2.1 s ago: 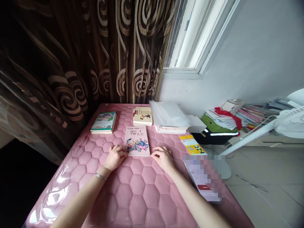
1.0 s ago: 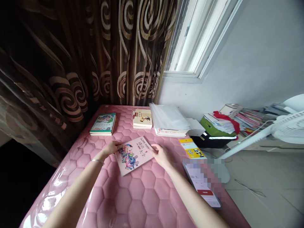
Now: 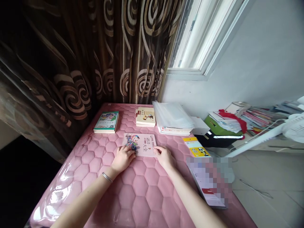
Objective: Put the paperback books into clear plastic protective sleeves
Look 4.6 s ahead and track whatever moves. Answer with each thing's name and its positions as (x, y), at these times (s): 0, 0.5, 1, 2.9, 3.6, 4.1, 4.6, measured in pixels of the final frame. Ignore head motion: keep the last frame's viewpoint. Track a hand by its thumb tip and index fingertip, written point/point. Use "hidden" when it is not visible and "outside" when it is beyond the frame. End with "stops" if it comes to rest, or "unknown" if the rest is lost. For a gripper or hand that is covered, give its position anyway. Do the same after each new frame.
left hand: (133, 153)/(135, 152) (135, 155)/(135, 158) (124, 153)/(123, 156) (130, 149)/(132, 146) (128, 151)/(132, 148) (136, 162)/(139, 159) (134, 159)/(135, 162)
right hand: (157, 150)/(153, 148) (139, 156)/(137, 157) (152, 155)/(151, 157) (155, 149)/(154, 149) (157, 157)/(156, 158) (142, 162)/(140, 160) (145, 160)/(145, 162)

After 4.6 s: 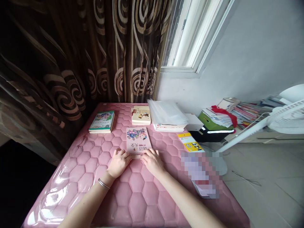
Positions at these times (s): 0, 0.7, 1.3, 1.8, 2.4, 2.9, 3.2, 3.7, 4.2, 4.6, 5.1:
left hand: (130, 158)/(131, 160) (128, 159)/(131, 159) (134, 158)/(131, 158) (128, 152)/(128, 154) (120, 140)/(124, 139) (131, 154)/(133, 154) (134, 154)/(135, 155) (124, 153)/(123, 155) (121, 151)/(121, 154) (135, 162)/(137, 160) (127, 148)/(128, 144)
right hand: (141, 158)/(141, 160) (154, 156)/(150, 157) (147, 133)/(143, 129) (144, 133)/(144, 130) (154, 149)/(154, 149) (147, 151)/(145, 150) (138, 155)/(137, 156) (154, 153)/(153, 155) (159, 153)/(152, 153) (152, 135)/(148, 132) (149, 146)/(148, 144)

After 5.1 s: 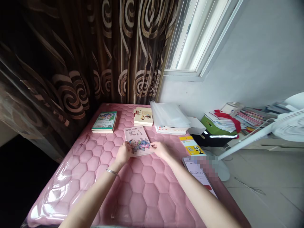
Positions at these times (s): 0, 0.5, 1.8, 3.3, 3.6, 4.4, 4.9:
pink cartoon paperback: (138, 141) (138, 139) (139, 138) (104, 121) stops
left hand: (129, 149)/(130, 144) (128, 147)/(126, 144) (130, 143)/(127, 144) (96, 124)/(96, 127) (95, 132)/(97, 126) (94, 131)/(98, 127) (93, 134)/(94, 125)

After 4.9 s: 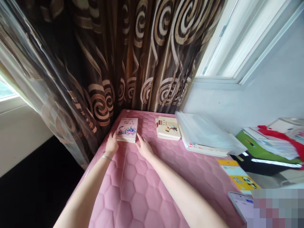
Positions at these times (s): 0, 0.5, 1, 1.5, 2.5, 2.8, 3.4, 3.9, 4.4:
cream illustrated paperback: (168, 127) (168, 127) (168, 127) (169, 126) (172, 186) stops
clear plastic book sleeve: hidden hidden hidden hidden hidden (209, 128) (206, 130) (179, 184) (172, 182)
left hand: (116, 141)/(117, 131) (158, 172)/(162, 168) (159, 170)/(162, 168) (158, 170)/(162, 168) (156, 166)/(155, 161) (156, 166)/(156, 162) (156, 167)/(156, 161) (148, 159)/(149, 155) (153, 167)/(146, 160)
right hand: (138, 144)/(137, 135) (184, 182)/(177, 175) (174, 142)/(171, 134) (175, 137)/(170, 131) (194, 197)/(188, 195) (204, 135)/(201, 132) (209, 127)/(205, 125) (176, 212)/(168, 212) (205, 187)/(200, 184)

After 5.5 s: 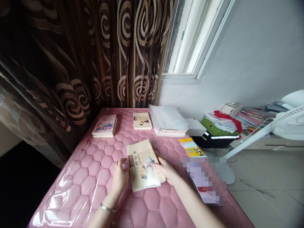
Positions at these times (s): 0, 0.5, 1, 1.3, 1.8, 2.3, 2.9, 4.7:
cream illustrated paperback: (145, 164) (163, 159) (164, 158) (169, 158) (172, 159) (182, 152) (166, 152) hidden
clear plastic book sleeve: (143, 171) (135, 160) (135, 161) (136, 157) (131, 167) (134, 166) (134, 163) (134, 162)
left hand: (126, 167)/(126, 160) (139, 170)/(140, 164) (149, 179)/(150, 170) (139, 164)/(142, 166) (111, 167)/(111, 160) (141, 185)/(145, 170) (139, 177)/(142, 164) (137, 181)/(142, 164)
right hand: (150, 163)/(150, 160) (169, 160)/(169, 158) (171, 160)/(170, 157) (175, 159)/(175, 157) (179, 160)/(179, 158) (191, 154)/(189, 149) (175, 154)/(173, 149) unknown

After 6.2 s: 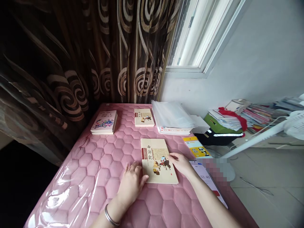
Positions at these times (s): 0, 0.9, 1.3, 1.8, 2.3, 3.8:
cream illustrated paperback: (158, 160) (158, 160) (157, 163) (145, 174) stops
clear plastic book sleeve: (135, 162) (135, 162) (136, 160) (140, 156) (140, 155) (140, 151)
left hand: (146, 176)/(144, 169) (145, 176)/(144, 165) (141, 170)/(142, 158) (138, 159)/(143, 152) (138, 159)/(143, 151) (130, 144)/(127, 141)
right hand: (167, 156)/(166, 157) (164, 155)/(163, 155) (165, 161)/(164, 160) (148, 188)/(153, 194) (157, 190)/(155, 194) (156, 160)/(144, 157)

